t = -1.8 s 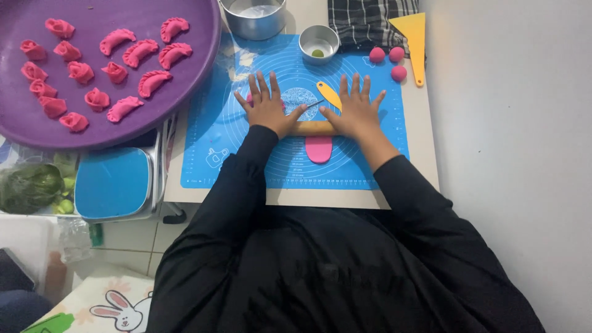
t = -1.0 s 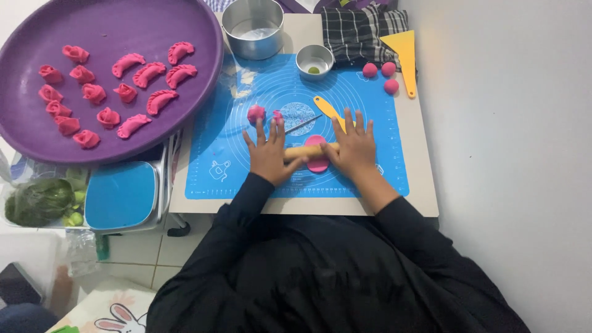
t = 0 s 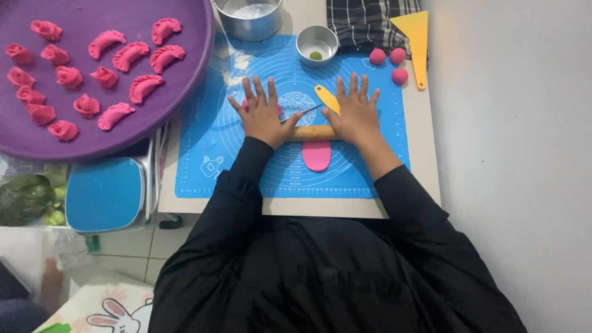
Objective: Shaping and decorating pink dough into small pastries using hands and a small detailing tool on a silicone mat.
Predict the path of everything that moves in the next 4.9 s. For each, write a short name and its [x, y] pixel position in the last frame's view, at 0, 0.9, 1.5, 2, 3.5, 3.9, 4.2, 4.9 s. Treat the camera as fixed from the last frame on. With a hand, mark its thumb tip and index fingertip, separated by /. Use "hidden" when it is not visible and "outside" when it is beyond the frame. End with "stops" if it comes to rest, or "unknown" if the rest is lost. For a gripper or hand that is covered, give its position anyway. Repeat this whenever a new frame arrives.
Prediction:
wooden rolling pin: [313, 133] [406, 81] [395, 88] [389, 90] [322, 153] [320, 156] [320, 149] [322, 132]
left hand: [299, 114]/[270, 78] [316, 141]/[321, 121] [322, 136]/[320, 131] [314, 138]/[309, 126] [300, 127]/[292, 103] [306, 134]/[290, 102] [311, 124]/[287, 89] [316, 96]/[284, 61]
right hand: [322, 111]/[339, 79] [405, 103]/[394, 100] [393, 99]/[387, 103] [384, 101]/[381, 104] [336, 165]/[327, 145] [323, 161]/[336, 124] [328, 144]/[341, 110] [329, 112]/[350, 74]

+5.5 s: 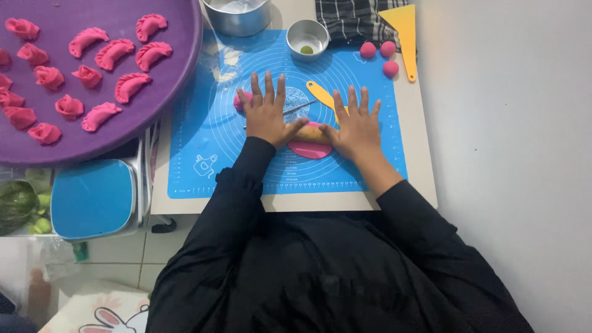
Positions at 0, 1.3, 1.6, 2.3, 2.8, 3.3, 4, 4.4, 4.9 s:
wooden rolling pin: [312, 134] [312, 136] [315, 125] [317, 124] [312, 154] [309, 135] [314, 123] [305, 143] [372, 90]
left hand: [309, 120]/[282, 75] [309, 126]/[285, 82] [313, 107]/[288, 65] [311, 105]/[286, 66] [311, 188]/[284, 133] [311, 145]/[286, 94] [310, 114]/[281, 65] [249, 87]/[248, 75] [273, 115]/[268, 100]
right hand: [319, 127]/[336, 92] [322, 123]/[333, 96] [321, 101]/[340, 71] [324, 97]/[345, 69] [317, 177]/[335, 135] [322, 127]/[333, 98] [320, 101]/[342, 68] [323, 154]/[324, 134] [376, 108]/[388, 95]

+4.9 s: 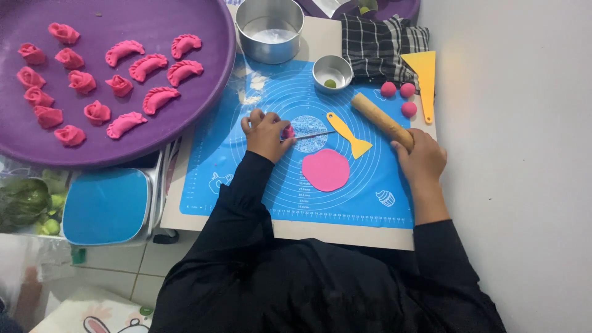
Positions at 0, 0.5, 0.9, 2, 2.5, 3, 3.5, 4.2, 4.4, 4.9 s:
small pink dough piece: [288, 132] [295, 130] [299, 128] [319, 133] [307, 128] [314, 133] [338, 127] [310, 133] [311, 137] [320, 138]
left hand: [291, 140]/[288, 125] [294, 134]/[295, 128] [305, 128]/[303, 131] [318, 140]/[317, 124] [311, 132]/[311, 128] [309, 132]/[316, 130] [322, 140]/[326, 128] [314, 134]/[315, 133] [312, 132]/[316, 136] [317, 139]/[326, 135]
right hand: [392, 144]/[405, 134] [297, 161]/[298, 140] [296, 149]/[301, 128] [319, 129]/[316, 125] [313, 137]/[310, 123] [311, 137]/[309, 122] [339, 123]/[329, 129] [312, 139]/[305, 119] [304, 148]/[307, 121] [308, 140]/[310, 128]

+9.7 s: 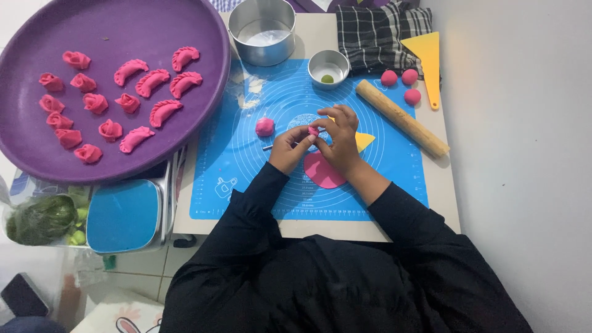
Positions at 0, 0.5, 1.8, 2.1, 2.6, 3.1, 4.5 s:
left hand: [315, 135]/[318, 128] [312, 132]/[314, 126] [314, 135]/[319, 140] [312, 134]/[315, 137] [311, 134]/[319, 129] [307, 130]/[311, 127] [308, 130]/[314, 134]
right hand: [307, 134]/[311, 126] [305, 137]/[306, 122] [313, 144]/[304, 123] [304, 149]/[303, 121] [308, 143]/[308, 132] [302, 145]/[305, 121] [307, 141]/[307, 127]

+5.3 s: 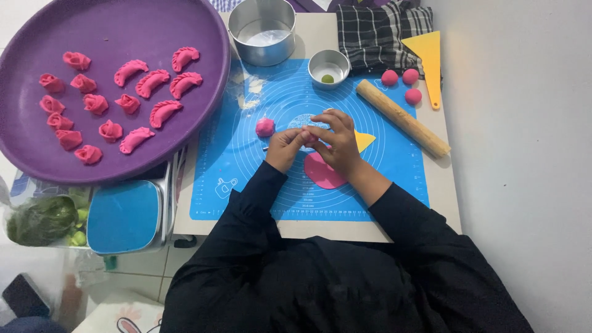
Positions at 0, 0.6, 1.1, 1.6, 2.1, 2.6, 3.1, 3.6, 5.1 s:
rough pink dough lump: [265, 128] [265, 128] [265, 128] [268, 123] [299, 138] [295, 143] [277, 125] [272, 127] [272, 127]
left hand: [310, 129]/[316, 135] [311, 131]/[317, 136] [310, 131]/[310, 148] [276, 133]/[264, 121] [311, 145]/[310, 134] [305, 150]/[298, 142] [284, 132]/[276, 126] [280, 125]/[286, 101] [297, 116]/[304, 91]
right hand: [304, 142]/[304, 129] [310, 140]/[300, 124] [304, 147]/[303, 126] [308, 134]/[306, 119] [306, 139]/[304, 129] [302, 142]/[306, 141] [314, 135]/[314, 138] [297, 149]/[298, 138] [307, 149]/[311, 128]

